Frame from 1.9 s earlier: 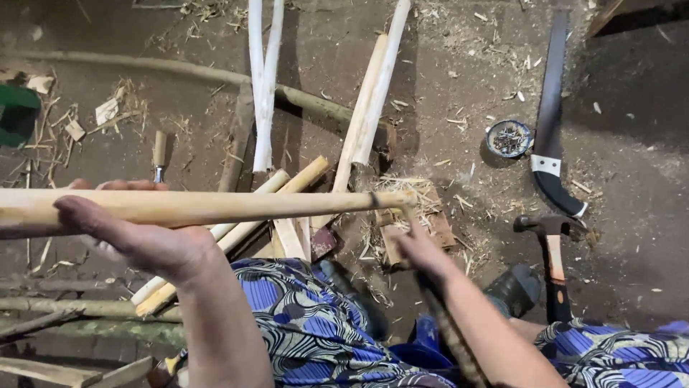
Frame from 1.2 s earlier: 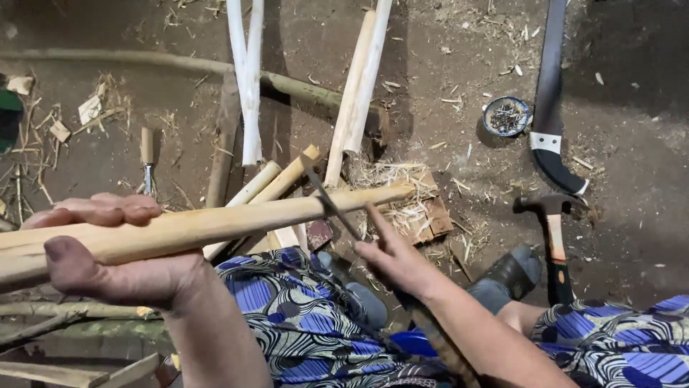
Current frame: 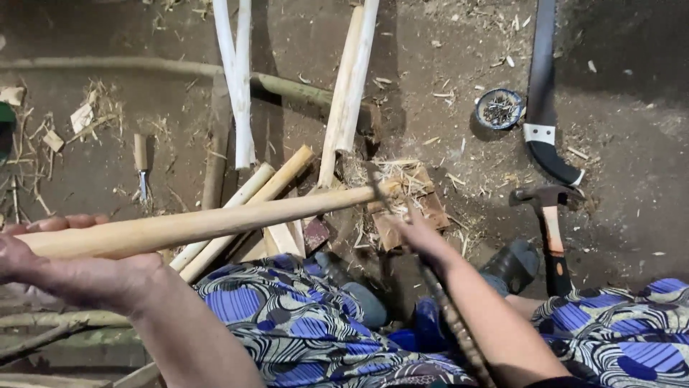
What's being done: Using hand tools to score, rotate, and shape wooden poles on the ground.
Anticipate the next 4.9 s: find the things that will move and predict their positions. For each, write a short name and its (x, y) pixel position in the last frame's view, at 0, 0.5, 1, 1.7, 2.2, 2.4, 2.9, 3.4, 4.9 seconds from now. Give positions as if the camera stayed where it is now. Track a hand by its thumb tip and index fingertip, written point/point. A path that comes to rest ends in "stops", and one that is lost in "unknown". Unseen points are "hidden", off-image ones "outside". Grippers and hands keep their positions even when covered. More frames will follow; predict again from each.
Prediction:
long peeled wooden pole: (205, 223) (204, 226) (198, 224) (198, 213) (198, 220) (203, 214) (199, 218) (195, 205) (196, 233)
hooked sickle with long wooden handle: (424, 267) (420, 267) (417, 266) (421, 255) (435, 255) (426, 255) (436, 259) (450, 256) (423, 263)
left hand: (1, 250)/(22, 232) outside/(10, 236) (17, 232)/(19, 224) (26, 221)/(87, 209) outside/(51, 227) (1, 235)/(22, 214) outside/(51, 218) (55, 224)/(119, 199) (54, 309)/(109, 234)
right hand: (382, 216)/(407, 194) (383, 221)/(401, 197) (376, 220)/(395, 192) (386, 211)/(396, 187) (402, 207)/(409, 181) (390, 211)/(404, 177) (397, 211)/(397, 182) (416, 204)/(418, 180) (397, 233)/(392, 224)

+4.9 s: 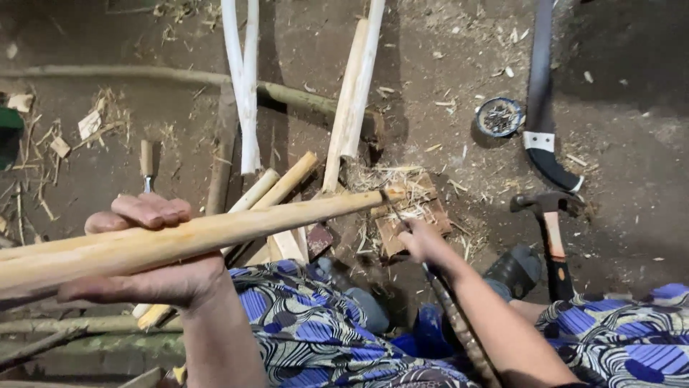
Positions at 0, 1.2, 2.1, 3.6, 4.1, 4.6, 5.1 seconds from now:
long peeled wooden pole: (210, 233) (213, 240) (206, 248) (223, 232) (212, 234) (217, 233) (219, 236)
hooked sickle with long wooden handle: (428, 269) (414, 283) (417, 274) (408, 270) (410, 269) (425, 265) (429, 268)
left hand: (74, 304)/(127, 232) (107, 257)/(112, 239) (108, 266)/(129, 247) (89, 250)/(118, 243) stops
right hand: (402, 239)/(397, 230) (371, 249)/(370, 247) (385, 246)/(382, 244) (376, 236)/(377, 240) (373, 232)/(371, 237) (397, 229)/(395, 231) (404, 232)/(401, 232)

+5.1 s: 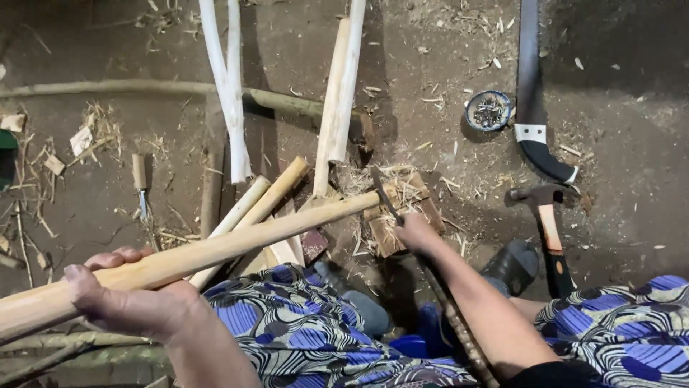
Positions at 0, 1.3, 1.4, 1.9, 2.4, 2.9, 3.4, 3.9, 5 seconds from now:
long peeled wooden pole: (205, 253) (192, 253) (193, 254) (186, 259) (176, 265) (178, 257) (182, 257) (175, 267) (195, 242)
hooked sickle with long wooden handle: (426, 267) (435, 260) (438, 261) (443, 260) (448, 255) (420, 282) (413, 279) (413, 279) (410, 285)
left hand: (68, 276)/(99, 272) (61, 276)/(85, 269) (56, 276)/(81, 270) (44, 293)/(72, 280) (60, 287)/(87, 268) (95, 260)/(116, 258) (105, 256)/(127, 252) (81, 277)/(110, 268) (131, 228)/(164, 233)
right hand: (400, 232)/(397, 233) (395, 217)/(415, 175) (397, 216)/(405, 176) (403, 211)/(402, 181) (415, 210)/(414, 190) (361, 233)/(370, 196) (365, 242)/(364, 215) (366, 239)/(366, 201) (357, 242)/(374, 198)

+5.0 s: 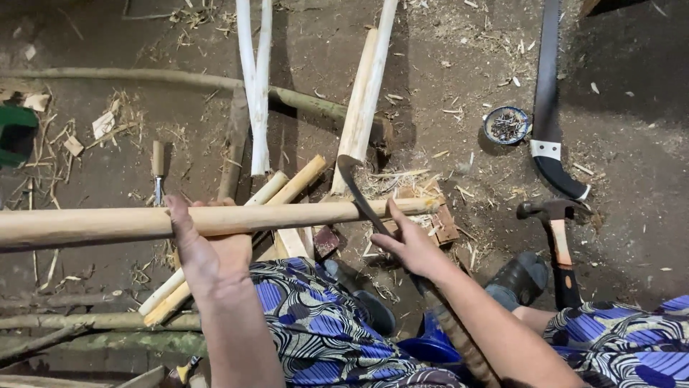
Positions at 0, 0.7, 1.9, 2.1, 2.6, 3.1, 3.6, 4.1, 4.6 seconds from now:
long peeled wooden pole: (221, 220) (220, 221) (222, 216) (227, 215) (234, 212) (234, 216) (218, 213) (217, 205) (195, 184)
hooked sickle with long wooden handle: (422, 283) (455, 267) (440, 271) (429, 278) (438, 273) (438, 271) (472, 265) (409, 292) (454, 261)
left hand: (163, 198)/(192, 208) (138, 201)/(169, 212) (133, 203)/(169, 203) (141, 204)/(177, 209) (137, 206)/(183, 205) (143, 205)/(187, 205) (174, 190)/(203, 193) (241, 204)/(214, 189) (320, 184)/(291, 163)
right hand: (372, 237)/(390, 197) (413, 211)/(418, 186) (393, 218)/(410, 187) (379, 230)/(397, 196) (388, 219)/(409, 184) (394, 221)/(397, 190) (433, 209)/(435, 183) (350, 256)/(353, 243) (422, 222)/(428, 227)

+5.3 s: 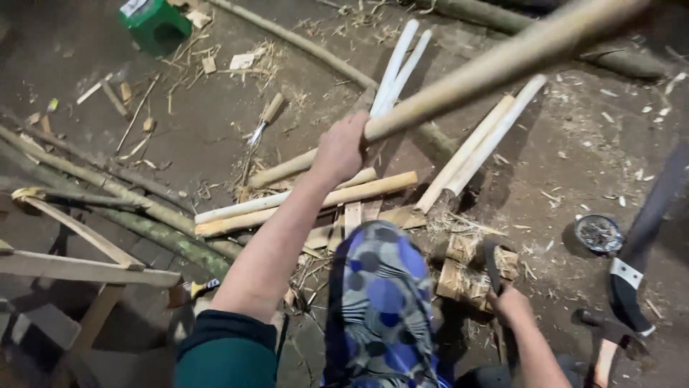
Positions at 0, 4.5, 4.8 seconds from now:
long peeled wooden pole: (404, 115) (310, 211) (309, 211)
left hand: (376, 143)/(365, 126) (432, 190)/(429, 190) (429, 194)/(426, 194)

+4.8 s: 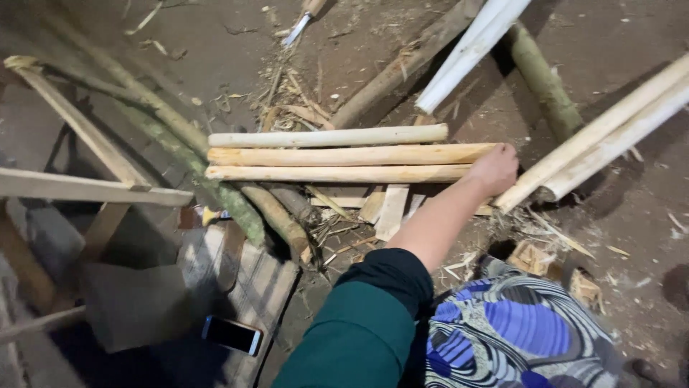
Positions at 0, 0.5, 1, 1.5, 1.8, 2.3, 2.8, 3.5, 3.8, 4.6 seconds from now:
long peeled wooden pole: (350, 174) (340, 206) stops
hooked sickle with long wooden handle: hidden (551, 354) (553, 369) (540, 374) outside outside outside outside outside outside
shorter peeled wooden pole with rough end: (598, 127) (598, 127) (605, 130) (543, 133) (563, 253) outside outside outside outside outside
left hand: (507, 173)/(501, 170) (502, 187)/(519, 166) (518, 191)/(526, 158) (388, 137)/(389, 137) (399, 206)/(376, 205) outside/(537, 367) outside/(525, 337) outside/(536, 373) outside/(539, 371) outside/(558, 385)
right hand: (552, 383)/(556, 364) (540, 341)/(549, 330) (542, 340)/(545, 334) (530, 351)/(547, 328) outside/(630, 364) outside/(537, 375) (543, 362)/(542, 357) (545, 375)/(536, 380) outside outside

